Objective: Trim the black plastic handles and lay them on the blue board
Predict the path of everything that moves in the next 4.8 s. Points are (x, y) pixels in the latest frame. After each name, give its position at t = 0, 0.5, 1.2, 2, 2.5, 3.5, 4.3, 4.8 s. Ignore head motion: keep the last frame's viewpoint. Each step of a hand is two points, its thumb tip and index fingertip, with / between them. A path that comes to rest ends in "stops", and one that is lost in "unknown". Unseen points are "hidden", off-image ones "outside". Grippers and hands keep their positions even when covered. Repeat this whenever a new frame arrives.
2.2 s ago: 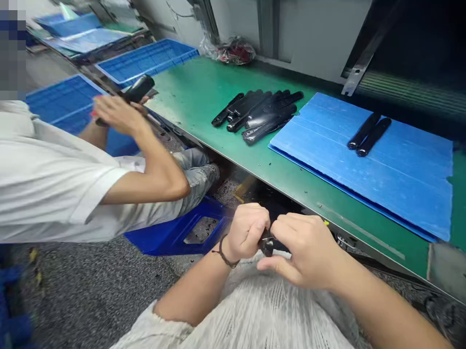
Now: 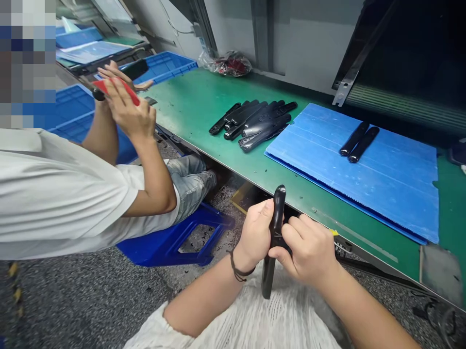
black plastic handle: (274, 241) (266, 221) (251, 211) (254, 246) (262, 254) (271, 243) (246, 126) (240, 95)
yellow utility knife: (331, 233) (321, 239) (313, 249) (294, 260) (307, 249) (338, 223) hidden hidden
left hand: (274, 196)/(278, 221) (261, 178)/(268, 204) (240, 170)/(252, 186) (247, 245)/(251, 243) (259, 256)/(258, 247) (265, 239)/(262, 240) unknown
right hand: (271, 252)/(287, 243) (255, 279)/(281, 257) (257, 270)/(277, 272) (281, 259)/(282, 254) (259, 293)/(286, 269) (265, 275)/(292, 258) (359, 171)/(356, 157) (416, 92)/(425, 90)

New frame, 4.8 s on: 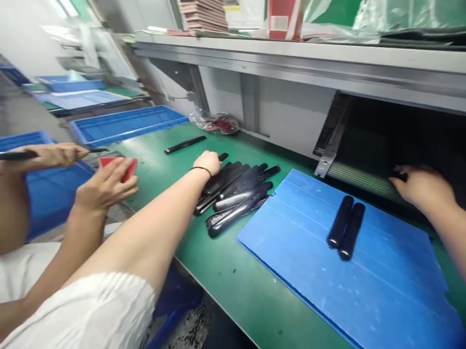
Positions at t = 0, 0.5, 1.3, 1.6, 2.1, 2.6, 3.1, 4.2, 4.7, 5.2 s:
black plastic handle: (216, 162) (206, 176) (206, 176) (206, 176) (206, 176) hidden hidden hidden hidden hidden
black plastic handle: (399, 175) (406, 296) outside outside outside outside outside outside outside outside
left hand: (225, 165)/(218, 165) (317, 308)/(323, 231) outside outside/(162, 319) outside/(188, 346) outside outside outside/(238, 331) outside/(202, 321) (143, 317)/(154, 320)
right hand: (389, 175)/(395, 171) outside/(438, 327) outside outside outside unknown

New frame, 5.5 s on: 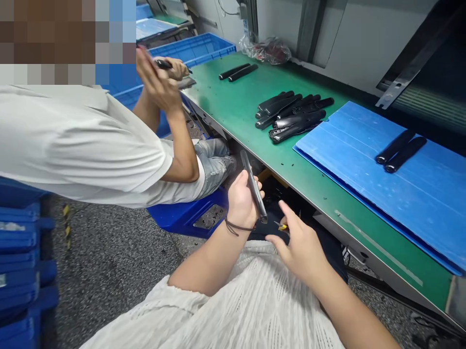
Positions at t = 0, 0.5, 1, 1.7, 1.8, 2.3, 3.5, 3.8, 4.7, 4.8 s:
black plastic handle: (253, 186) (274, 235) (283, 247) (289, 229) (294, 223) (288, 235) (292, 222) (290, 214) (256, 194) (255, 194)
yellow utility knife: (283, 228) (292, 247) (338, 237) (356, 241) (358, 238) hidden (347, 237) (341, 240) (330, 249) (329, 250)
left hand: (247, 170)/(253, 170) (271, 216)/(272, 221) (289, 228)/(279, 238) (288, 209)/(284, 232) (291, 209)/(288, 231) (296, 210)/(289, 233) (295, 176)/(293, 206) (293, 165)/(292, 196) (238, 162)/(249, 173) (238, 163)/(249, 174)
right hand: (273, 234)/(274, 206) (279, 246)/(280, 242) (270, 268)/(295, 255) (281, 241)/(299, 237) (288, 233)/(301, 237) (300, 230)/(315, 226) (282, 242)/(300, 242) (278, 248)/(296, 248) (298, 232)/(284, 221) (297, 230)/(285, 217)

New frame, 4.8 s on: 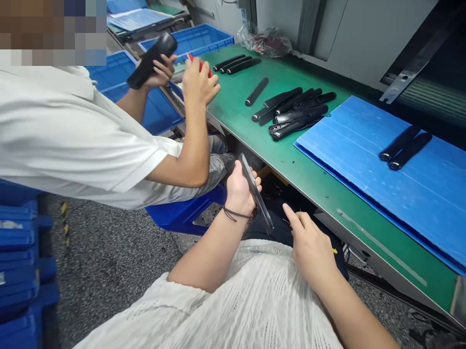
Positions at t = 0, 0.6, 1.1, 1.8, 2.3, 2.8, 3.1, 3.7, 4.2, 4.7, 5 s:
black plastic handle: (256, 192) (266, 212) (276, 237) (284, 239) (289, 238) (295, 235) (298, 231) (296, 232) (299, 231) (282, 243) (281, 247)
yellow utility knife: (333, 251) (307, 264) (312, 245) (346, 256) (376, 265) (388, 256) (395, 251) (335, 233) (404, 237) (381, 237) (335, 223)
left hand: (237, 160)/(249, 171) (265, 197)/(262, 188) (276, 215)/(273, 229) (284, 220)/(275, 229) (287, 212)/(280, 229) (295, 209)/(281, 230) (296, 208)/(280, 227) (308, 212)/(287, 250) (311, 216)/(289, 249) (308, 208)/(293, 244) (314, 213)/(298, 242)
right hand: (299, 230)/(287, 216) (288, 243)/(289, 234) (308, 249)/(300, 244) (287, 261)/(306, 265) (284, 260)/(307, 258) (298, 259)/(320, 250) (298, 249)/(326, 253) (320, 238)/(328, 231) (311, 232)/(332, 237) (315, 233)/(320, 234) (313, 228)/(315, 210)

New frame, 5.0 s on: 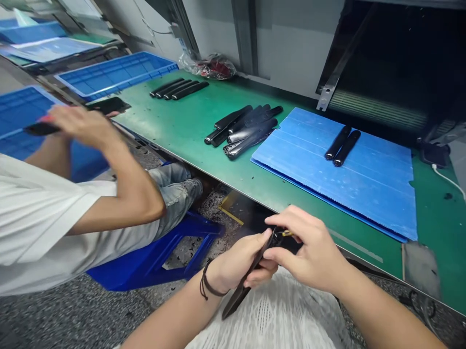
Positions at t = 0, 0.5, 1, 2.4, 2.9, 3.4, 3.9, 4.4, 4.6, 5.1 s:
black plastic handle: (250, 271) (266, 239) (272, 231) (280, 208) (217, 105) (217, 119) stops
black plastic handle: hidden (417, 142) (417, 142) (417, 142) (389, 150) (375, 194) (258, 250) (195, 231) (193, 227) (206, 224)
yellow utility knife: (288, 234) (316, 227) (346, 220) (334, 187) (456, 158) (418, 216) (286, 249) (254, 239) (245, 296) (270, 266)
left hand: (273, 227)/(263, 261) (269, 216)/(259, 256) (269, 216)/(264, 250) (278, 210)/(271, 206) (225, 113)/(220, 108) (300, 138)/(304, 117) (254, 223)/(282, 217) (187, 205)/(214, 193) (185, 202)/(206, 192) (200, 212)/(223, 193)
right hand: (270, 244)/(268, 226) (273, 239)/(288, 231) (271, 230)/(293, 238) (322, 180)/(320, 188) (395, 152)/(395, 158) (375, 187)/(382, 189) (262, 241)/(255, 245) (248, 237)/(246, 213) (223, 280)/(223, 264) (244, 257)/(234, 264)

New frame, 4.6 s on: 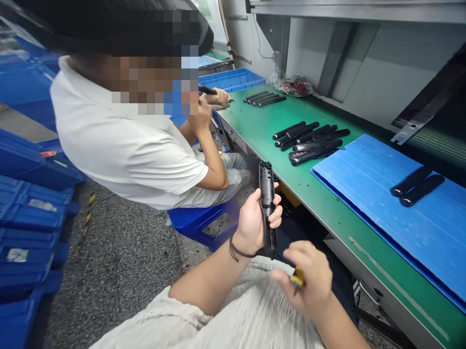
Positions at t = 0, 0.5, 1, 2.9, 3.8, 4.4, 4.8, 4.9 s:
black plastic handle: (267, 207) (287, 209) (290, 211) (314, 236) (309, 218) (279, 206) (274, 207) (276, 210)
yellow utility knife: (297, 279) (328, 264) (331, 246) (393, 243) (362, 255) (340, 260) (298, 246) (293, 248)
left hand: (264, 187)/(278, 185) (282, 198)/(296, 190) (289, 209)/(298, 196) (316, 216)/(325, 216) (313, 195)/(318, 203) (275, 185)/(283, 189) (268, 192)/(276, 194) (271, 194)/(278, 196)
right hand: (278, 257)/(284, 245) (303, 247)/(297, 248) (305, 230)/(301, 235) (309, 237)/(330, 236) (281, 277)/(310, 261) (284, 250)/(296, 248) (284, 246)/(286, 225) (282, 246)/(284, 242)

